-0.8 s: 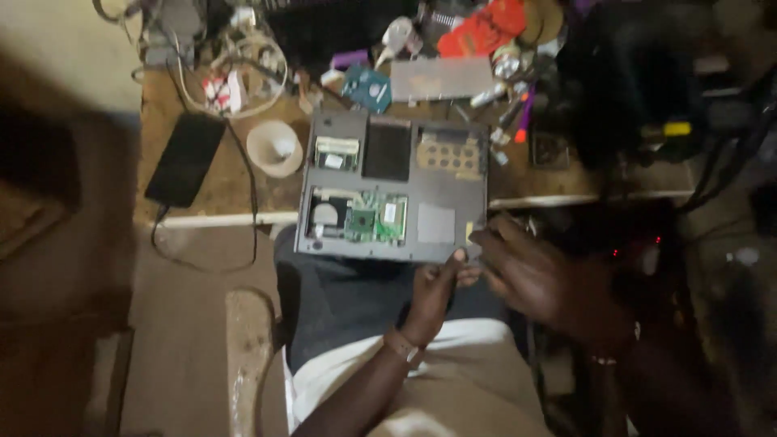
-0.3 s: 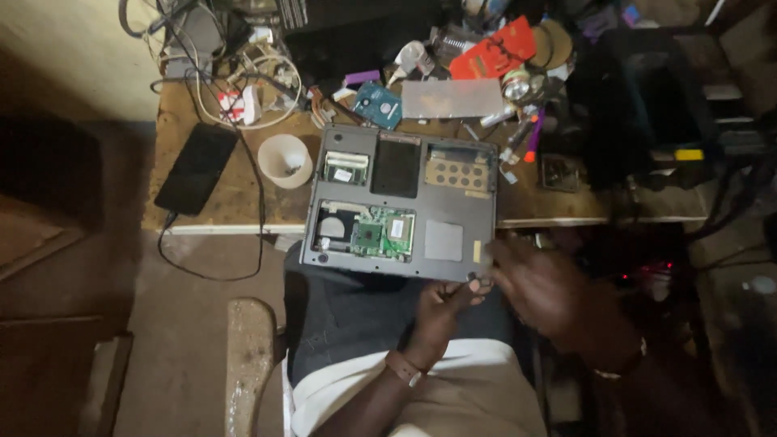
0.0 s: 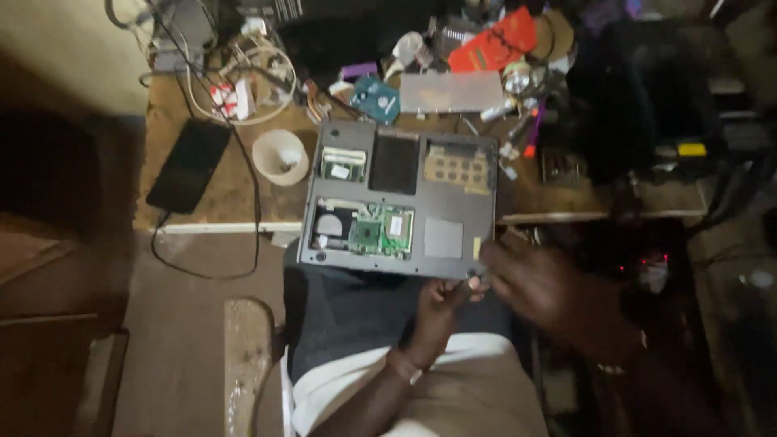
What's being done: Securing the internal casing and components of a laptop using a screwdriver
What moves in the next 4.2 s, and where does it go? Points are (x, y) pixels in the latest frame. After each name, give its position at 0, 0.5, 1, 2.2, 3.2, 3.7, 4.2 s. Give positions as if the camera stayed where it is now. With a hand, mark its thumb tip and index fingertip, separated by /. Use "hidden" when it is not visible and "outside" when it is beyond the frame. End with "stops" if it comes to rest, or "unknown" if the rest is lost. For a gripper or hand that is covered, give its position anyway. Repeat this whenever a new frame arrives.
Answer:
green-handled screwdriver: (492, 274) (504, 270) (499, 268) (491, 276) (516, 288) (547, 275) hidden
left hand: (479, 281)/(483, 289) (479, 280)/(487, 286) (478, 280)/(484, 288) (477, 279)/(471, 289) (480, 284)/(465, 307) (393, 306)/(397, 302) (306, 248)/(307, 230)
right hand: (490, 282)/(479, 259) (496, 280)/(495, 256) (492, 280)/(483, 258) (491, 287)/(478, 257) (508, 290)/(520, 289) (571, 283)/(599, 259) (528, 265)/(508, 250)

